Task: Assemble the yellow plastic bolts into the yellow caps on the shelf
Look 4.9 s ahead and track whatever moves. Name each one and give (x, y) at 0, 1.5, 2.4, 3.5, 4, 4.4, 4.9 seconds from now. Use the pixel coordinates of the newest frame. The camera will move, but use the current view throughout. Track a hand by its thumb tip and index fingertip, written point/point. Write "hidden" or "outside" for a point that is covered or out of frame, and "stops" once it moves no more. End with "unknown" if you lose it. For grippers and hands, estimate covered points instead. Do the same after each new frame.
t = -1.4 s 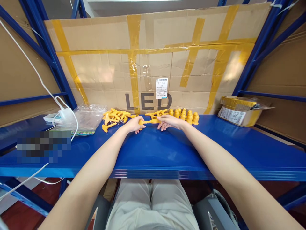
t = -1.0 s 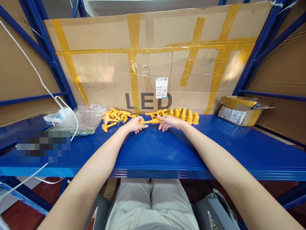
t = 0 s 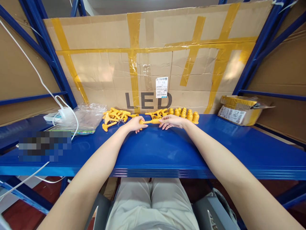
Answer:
yellow plastic bolt: (145, 122) (145, 122) (146, 122) (147, 121) (148, 121) (148, 120) (150, 106)
yellow plastic cap: (156, 121) (157, 121) (157, 122) (159, 121) (159, 122) (160, 116) (160, 108)
left hand: (148, 126)/(144, 123) (148, 128)/(145, 123) (148, 127)/(145, 122) (150, 126)/(147, 120) (150, 127)/(148, 121) (150, 125)/(147, 120) (146, 119)/(146, 106)

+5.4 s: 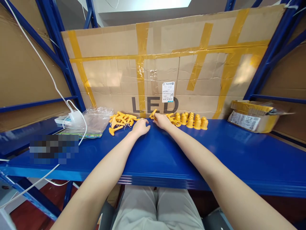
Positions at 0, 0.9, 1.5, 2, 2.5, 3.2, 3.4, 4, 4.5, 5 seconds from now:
yellow plastic bolt: (116, 129) (116, 129) (116, 129) (116, 129) hidden hidden hidden hidden (148, 128) (151, 130)
yellow plastic cap: hidden hidden (189, 123) (185, 127) (183, 128) (183, 128) (183, 128) (183, 129) (175, 128) (173, 127)
left hand: (149, 125)/(148, 124) (151, 128)/(150, 127) (151, 128)/(150, 127) (129, 122)/(124, 117) unknown
right hand: (153, 121)/(153, 117) (188, 126)/(184, 120) (191, 124)/(185, 121) (184, 129)/(179, 123) (182, 129)/(178, 122) (182, 129)/(178, 123) (181, 130)/(177, 123) (181, 130)/(178, 123) (172, 131)/(172, 124) (169, 132)/(171, 125)

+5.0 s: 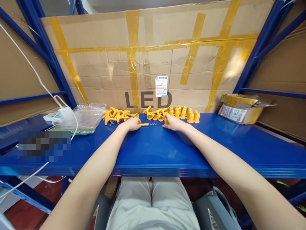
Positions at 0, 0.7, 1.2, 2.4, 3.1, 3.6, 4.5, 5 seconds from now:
yellow plastic cap: (166, 121) (163, 124) (162, 122) (158, 122) stops
left hand: (138, 127)/(140, 126) (141, 127)/(143, 125) (142, 126)/(143, 124) (144, 127)/(144, 121) (147, 126)/(145, 120) stops
right hand: (163, 126)/(164, 119) (166, 126)/(163, 123) (164, 126)/(161, 121) (159, 125)/(160, 122) (158, 120)/(161, 124) (159, 123)/(159, 120) (159, 117)/(162, 126) (159, 116)/(161, 127)

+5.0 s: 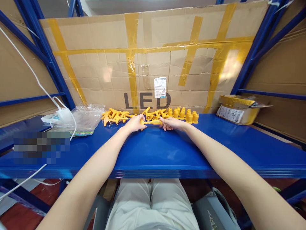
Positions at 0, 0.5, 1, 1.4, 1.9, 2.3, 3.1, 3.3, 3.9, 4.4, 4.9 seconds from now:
yellow plastic bolt: (146, 123) (146, 123) (146, 123) (146, 123) (146, 123) (146, 123) (146, 123) (146, 123) (149, 114) (145, 106) (142, 111)
yellow plastic cap: (156, 122) (157, 122) (157, 122) (156, 123) (156, 123) (156, 123) (155, 122) (156, 123) (159, 111) (149, 108) (144, 116)
left hand: (146, 127)/(144, 121) (148, 126)/(144, 121) (148, 126)/(144, 122) (148, 126)/(144, 122) (148, 125)/(144, 122) (148, 125)/(144, 122) (148, 125)/(145, 122) (148, 125)/(145, 121) (148, 119)/(145, 107) (127, 112)/(125, 107) (130, 112)/(129, 108)
right hand: (158, 117)/(160, 128) (158, 124)/(159, 123) (158, 125)/(159, 125) (158, 124)/(160, 127) (159, 124)/(160, 125) (158, 123)/(161, 127) (157, 121)/(161, 128) (158, 121)/(161, 127) (161, 108)/(164, 108) (147, 111)/(144, 105) (144, 119)/(140, 114)

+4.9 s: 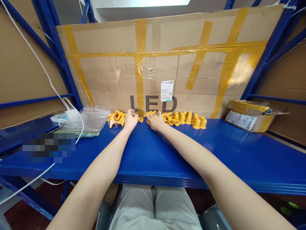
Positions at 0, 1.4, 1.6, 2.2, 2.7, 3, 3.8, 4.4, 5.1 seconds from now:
yellow plastic bolt: hidden (130, 116) (130, 116) (132, 115) (134, 116) (134, 116) (149, 122) (153, 123) (154, 123)
yellow plastic cap: (197, 123) (196, 124) (196, 124) (187, 127) (179, 129) (179, 129) (173, 124) (169, 124) (167, 123)
left hand: (136, 115)/(135, 111) (129, 121)/(130, 121) (129, 121)/(130, 121) (130, 117)/(131, 116) (134, 117)/(135, 116) (135, 117)/(135, 116) (149, 124)/(148, 124) (154, 124)/(153, 125) (154, 124)/(154, 123)
right hand: (149, 122)/(146, 116) (196, 122)/(194, 118) (198, 122)/(195, 118) (185, 124)/(185, 122) (175, 126)/(177, 124) (175, 127)/(178, 125) (171, 127)/(170, 123) (167, 128)/(164, 123) (165, 127)/(162, 121)

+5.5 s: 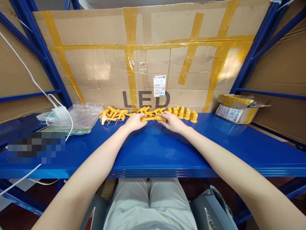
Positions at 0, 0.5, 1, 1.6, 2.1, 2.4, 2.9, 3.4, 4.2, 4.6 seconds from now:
right hand: (159, 121)/(155, 116) (160, 124)/(161, 118) (160, 115)/(162, 125) (159, 120)/(163, 125) (160, 112)/(164, 126) (161, 112)/(161, 124) (159, 117)/(162, 124) (159, 122)/(159, 120) (159, 118)/(161, 124) (160, 115)/(161, 119)

